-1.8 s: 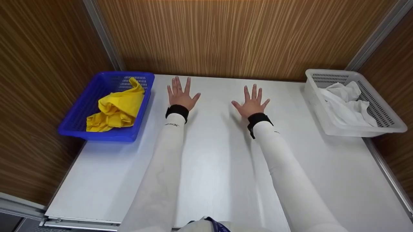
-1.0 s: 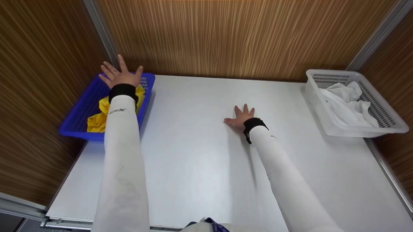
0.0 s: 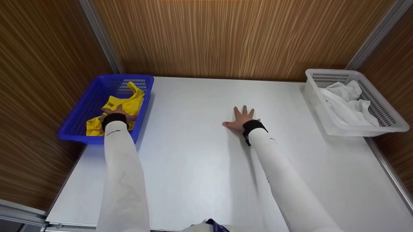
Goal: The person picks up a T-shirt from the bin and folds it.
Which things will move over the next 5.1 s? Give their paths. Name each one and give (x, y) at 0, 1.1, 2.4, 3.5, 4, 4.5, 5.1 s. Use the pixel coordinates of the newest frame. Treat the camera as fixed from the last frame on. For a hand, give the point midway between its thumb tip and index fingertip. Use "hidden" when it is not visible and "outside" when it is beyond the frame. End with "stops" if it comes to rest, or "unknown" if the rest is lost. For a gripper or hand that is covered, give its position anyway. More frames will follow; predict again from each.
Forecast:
yellow T-shirt: (124, 108) (130, 103) (182, 64) (220, 96) (222, 97) (219, 100) (223, 99)
left hand: (132, 107) (120, 100) (172, 65) (216, 95) (221, 95) (199, 80) (198, 75)

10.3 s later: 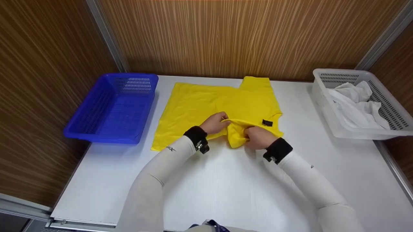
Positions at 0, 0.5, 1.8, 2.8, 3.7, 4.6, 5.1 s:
yellow T-shirt: (219, 110) (221, 116) (229, 116) stops
left hand: (233, 121) (217, 144) (179, 111) (173, 122) (172, 122) (172, 114) (169, 122)
right hand: (250, 140) (275, 140) (286, 106) (289, 130) (290, 114) (278, 105) (293, 118)

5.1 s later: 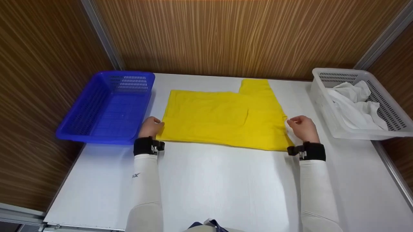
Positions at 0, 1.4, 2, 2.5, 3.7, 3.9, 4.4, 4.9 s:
yellow T-shirt: (226, 119) (226, 120) (230, 133) (231, 134) (229, 140) (228, 141) (230, 129) (229, 142)
left hand: (165, 122) (184, 128) (183, 140) (174, 101) (179, 125) (179, 122) (177, 93) (171, 125)
right hand: (291, 119) (268, 129) (273, 143) (280, 102) (285, 119) (279, 120) (290, 85) (289, 140)

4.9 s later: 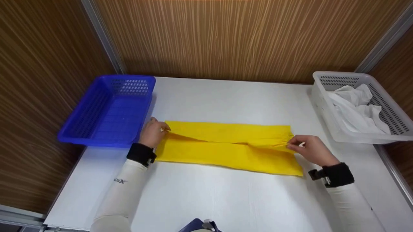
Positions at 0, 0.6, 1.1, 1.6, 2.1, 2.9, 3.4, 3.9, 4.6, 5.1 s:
yellow T-shirt: (229, 146) (228, 146) (229, 146) (227, 146) (228, 137) (234, 131) (235, 131) (234, 129) (234, 126) (234, 125)
left hand: (171, 128) (170, 135) (168, 136) (180, 135) (186, 136) (205, 153) (226, 162) (231, 165) stops
right hand: (290, 143) (287, 162) (287, 166) (267, 160) (263, 143) (258, 121) (249, 112) (244, 110) (240, 163) (243, 163)

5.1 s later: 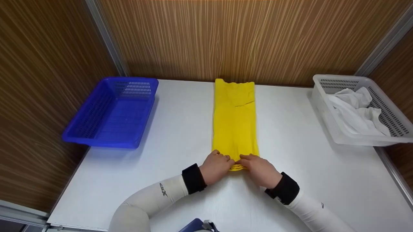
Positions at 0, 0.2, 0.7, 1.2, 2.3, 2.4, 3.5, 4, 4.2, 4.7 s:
yellow T-shirt: (235, 126) (234, 127) (233, 145) (234, 136) (232, 132) stops
left hand: (235, 166) (231, 167) (229, 179) (229, 130) (210, 131) (213, 136) (213, 148) (230, 158) (228, 162) (226, 158)
right hand: (244, 164) (244, 167) (251, 184) (250, 134) (260, 139) (259, 148) (259, 157) (241, 155) (244, 155) (239, 157)

